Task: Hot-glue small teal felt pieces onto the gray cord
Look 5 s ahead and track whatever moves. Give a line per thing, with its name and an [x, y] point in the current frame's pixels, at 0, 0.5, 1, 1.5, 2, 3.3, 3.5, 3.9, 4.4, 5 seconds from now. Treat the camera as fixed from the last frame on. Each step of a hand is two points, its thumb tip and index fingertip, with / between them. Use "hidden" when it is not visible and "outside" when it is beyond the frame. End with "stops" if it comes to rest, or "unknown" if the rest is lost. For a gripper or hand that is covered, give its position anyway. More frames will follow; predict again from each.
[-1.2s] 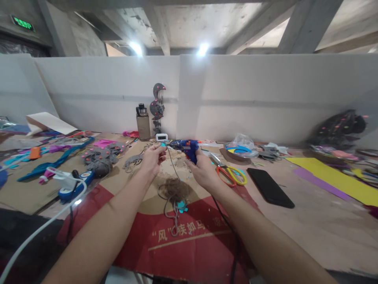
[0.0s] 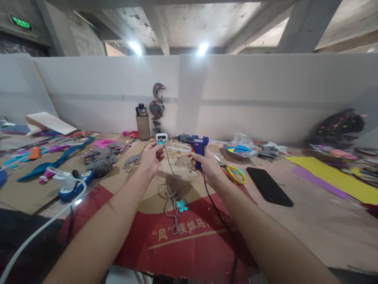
blue hot glue gun: [197, 144] [188, 161] stops
small teal felt piece: [160, 143] [170, 147] [178, 152] [181, 154] [184, 156] [182, 158] [184, 158] [185, 157] [182, 154] [182, 159]
left hand: [165, 145]/[160, 144] [175, 150]/[169, 151] [182, 155]/[177, 153] [186, 157]/[182, 153] [188, 159]/[188, 156] [183, 158]/[181, 158] [183, 158]/[182, 159] [186, 158]/[185, 160] [182, 153]/[178, 157] [185, 156]/[182, 155]
right hand: [191, 154]/[192, 151] [190, 157]/[194, 156] [186, 154]/[186, 157] [189, 151]/[188, 159] [189, 151]/[188, 161] [185, 157]/[185, 157] [186, 156]/[186, 158] [189, 157]/[188, 158] [185, 156]/[183, 154] [187, 155]/[186, 159]

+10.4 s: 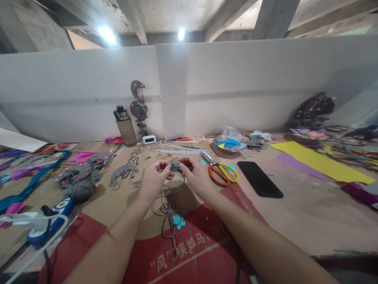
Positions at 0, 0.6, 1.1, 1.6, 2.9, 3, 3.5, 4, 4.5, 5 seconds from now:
blue hot glue gun: hidden hidden [185, 169] [186, 150] [177, 159] [177, 159] [178, 158] [190, 152] [177, 170] [177, 170]
small teal felt piece: [174, 167] [175, 169] [160, 159] [155, 157] [154, 156] [154, 156] [154, 155] [154, 155] [160, 158] [161, 160]
left hand: [174, 164]/[171, 166] [175, 168]/[174, 169] [159, 157]/[157, 157] [155, 156]/[153, 157] [154, 155]/[153, 155] [154, 155]/[153, 155] [154, 155]/[153, 155] [153, 155]/[151, 156] [158, 157]/[158, 157] [159, 159]/[159, 159]
right hand: [180, 164]/[178, 163] [179, 165]/[180, 166] [190, 175]/[191, 172] [183, 166]/[182, 155] [176, 169]/[175, 160] [176, 169]/[175, 161] [177, 169]/[175, 160] [187, 161]/[186, 158] [179, 164]/[183, 160] [167, 161]/[167, 162]

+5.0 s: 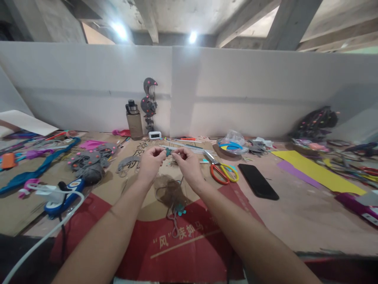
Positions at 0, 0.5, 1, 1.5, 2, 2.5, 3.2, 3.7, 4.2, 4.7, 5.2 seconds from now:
small teal felt piece: [168, 151] [172, 155] [175, 158] [178, 159] [176, 160] [174, 160] [179, 158] [177, 159] [175, 161] [174, 161] [178, 159]
left hand: [167, 151]/[166, 151] [171, 154]/[170, 155] [176, 156]/[174, 158] [174, 155]/[174, 153] [178, 158]/[176, 157] [175, 160]/[174, 160] [167, 156]/[167, 153] [177, 158]/[175, 149] [177, 158]/[174, 151] [177, 159]/[173, 152] [170, 152]/[171, 152]
right hand: [174, 153]/[174, 154] [176, 153]/[178, 156] [177, 155]/[177, 157] [182, 155]/[181, 158] [179, 156]/[178, 158] [177, 158]/[176, 160] [183, 155]/[182, 158] [179, 156]/[179, 158] [177, 158]/[177, 159] [175, 159]/[176, 161] [182, 156]/[182, 159]

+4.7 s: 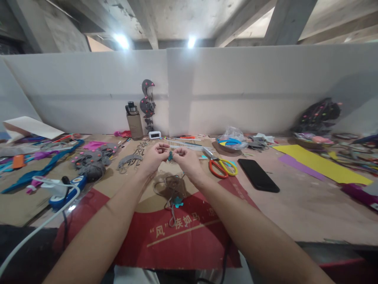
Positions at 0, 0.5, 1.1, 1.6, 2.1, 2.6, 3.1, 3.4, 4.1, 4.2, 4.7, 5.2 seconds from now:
blue hot glue gun: [178, 159] [178, 159] [178, 159] [178, 159] [178, 159] [178, 159] [178, 159] [178, 159] [178, 159] [186, 160] [186, 161] [190, 135]
small teal felt piece: [170, 155] [174, 153] [173, 154] [172, 154] [173, 153] [172, 153] [172, 153] [171, 154] [157, 144] [157, 145] [131, 132] [155, 142]
left hand: [172, 153]/[169, 147] [166, 147]/[168, 147] [172, 151]/[172, 151] [172, 153]/[171, 154] [173, 151]/[172, 151] [172, 151]/[171, 152] [173, 151]/[172, 151] [173, 151]/[171, 152] [157, 142]/[155, 143] [157, 143]/[156, 143] [132, 132]/[130, 132] [155, 141]/[153, 141]
right hand: [171, 153]/[173, 155] [178, 150]/[178, 153] [176, 151]/[176, 153] [174, 153]/[173, 154] [176, 151]/[176, 153] [175, 151]/[174, 152] [175, 151]/[174, 151] [174, 152]/[173, 152] [186, 152]/[189, 155] [187, 161]/[192, 160] [188, 166]/[191, 165] [188, 148]/[185, 142]

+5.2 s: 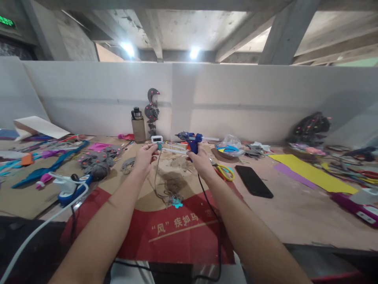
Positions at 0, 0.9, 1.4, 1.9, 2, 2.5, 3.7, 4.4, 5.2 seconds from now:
blue hot glue gun: [192, 140] [178, 148] [178, 148] [178, 148] [179, 148] [188, 146] [180, 163] stops
small teal felt piece: [159, 146] [162, 148] [162, 148] [162, 148] [162, 149] [159, 147] [175, 153] [179, 154] [179, 154]
left hand: [159, 145]/[157, 145] [161, 146]/[160, 147] [162, 146]/[160, 148] [162, 146]/[160, 148] [162, 146]/[160, 148] [159, 146]/[157, 148] [175, 152]/[173, 153] [180, 155]/[180, 154] [179, 156]/[179, 155]
right hand: [189, 152]/[187, 147] [176, 157]/[174, 150] [176, 157]/[174, 149] [176, 158]/[174, 150] [176, 157]/[174, 150] [184, 154]/[184, 153] [180, 153]/[179, 155] [183, 150]/[180, 157] [181, 150]/[181, 158]

